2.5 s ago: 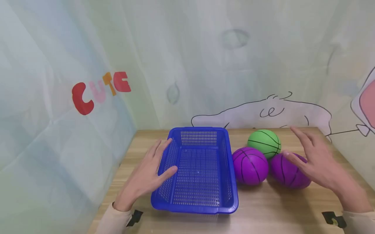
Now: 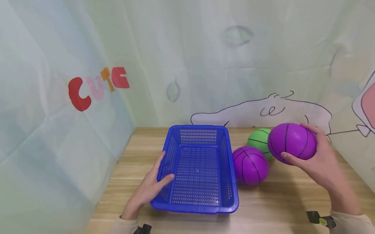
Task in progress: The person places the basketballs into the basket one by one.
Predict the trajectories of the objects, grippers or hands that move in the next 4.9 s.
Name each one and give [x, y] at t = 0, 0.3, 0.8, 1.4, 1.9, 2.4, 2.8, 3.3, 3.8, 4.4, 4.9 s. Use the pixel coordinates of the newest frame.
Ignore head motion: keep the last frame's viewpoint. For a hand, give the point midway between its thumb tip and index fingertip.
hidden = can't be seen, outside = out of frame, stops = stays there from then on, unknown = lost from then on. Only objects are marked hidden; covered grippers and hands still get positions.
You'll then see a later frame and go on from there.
purple basketball: [292, 143] [267, 135] [227, 138] [209, 155] [203, 167] [203, 174] [205, 177] [207, 173] stops
right hand: [284, 139] [259, 131] [218, 137] [202, 153] [197, 164] [197, 171] [196, 172] [200, 164] [216, 143] [263, 114] [269, 117]

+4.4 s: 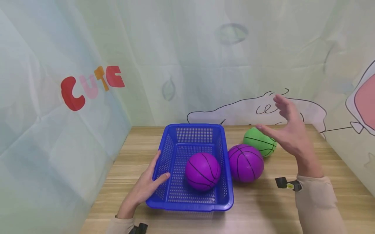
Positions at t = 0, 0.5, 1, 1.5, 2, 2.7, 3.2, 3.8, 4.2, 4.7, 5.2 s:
green basketball: [260, 142] [260, 142] [260, 142] [260, 142] [262, 141] [262, 141] [263, 140] [267, 129] [260, 121] [240, 115] [226, 115]
right hand: [258, 112] [264, 116] [261, 128] [260, 137] [259, 138] [256, 139] [259, 139] [263, 128] [256, 120] [236, 114] [224, 115]

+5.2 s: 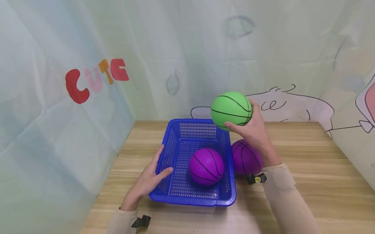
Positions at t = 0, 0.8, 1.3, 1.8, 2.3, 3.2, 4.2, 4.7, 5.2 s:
green basketball: [231, 111] [219, 111] [215, 119] [213, 125] [210, 130] [208, 131] [206, 140] stops
right hand: [228, 111] [215, 110] [212, 117] [209, 123] [206, 127] [207, 126] [209, 124] [220, 121] [232, 122]

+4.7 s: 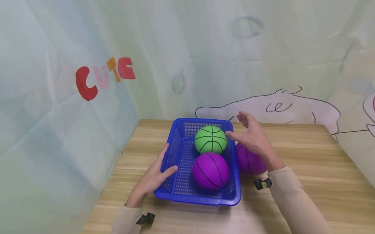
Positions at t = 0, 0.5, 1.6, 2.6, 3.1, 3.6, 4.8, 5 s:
purple basketball: [250, 159] [250, 159] [250, 159] [253, 156] [253, 156] [254, 154] [250, 128] [242, 125]
right hand: [225, 122] [238, 122] [250, 140] [248, 156] [247, 155] [249, 153] [247, 128] [240, 125]

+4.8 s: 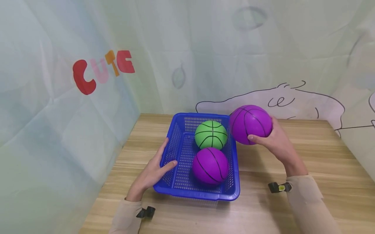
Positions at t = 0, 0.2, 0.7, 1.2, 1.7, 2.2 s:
purple basketball: [250, 125] [243, 121] [222, 113] [207, 114] [193, 124] [190, 131]
right hand: [248, 124] [241, 121] [219, 113] [206, 114] [191, 122] [188, 128]

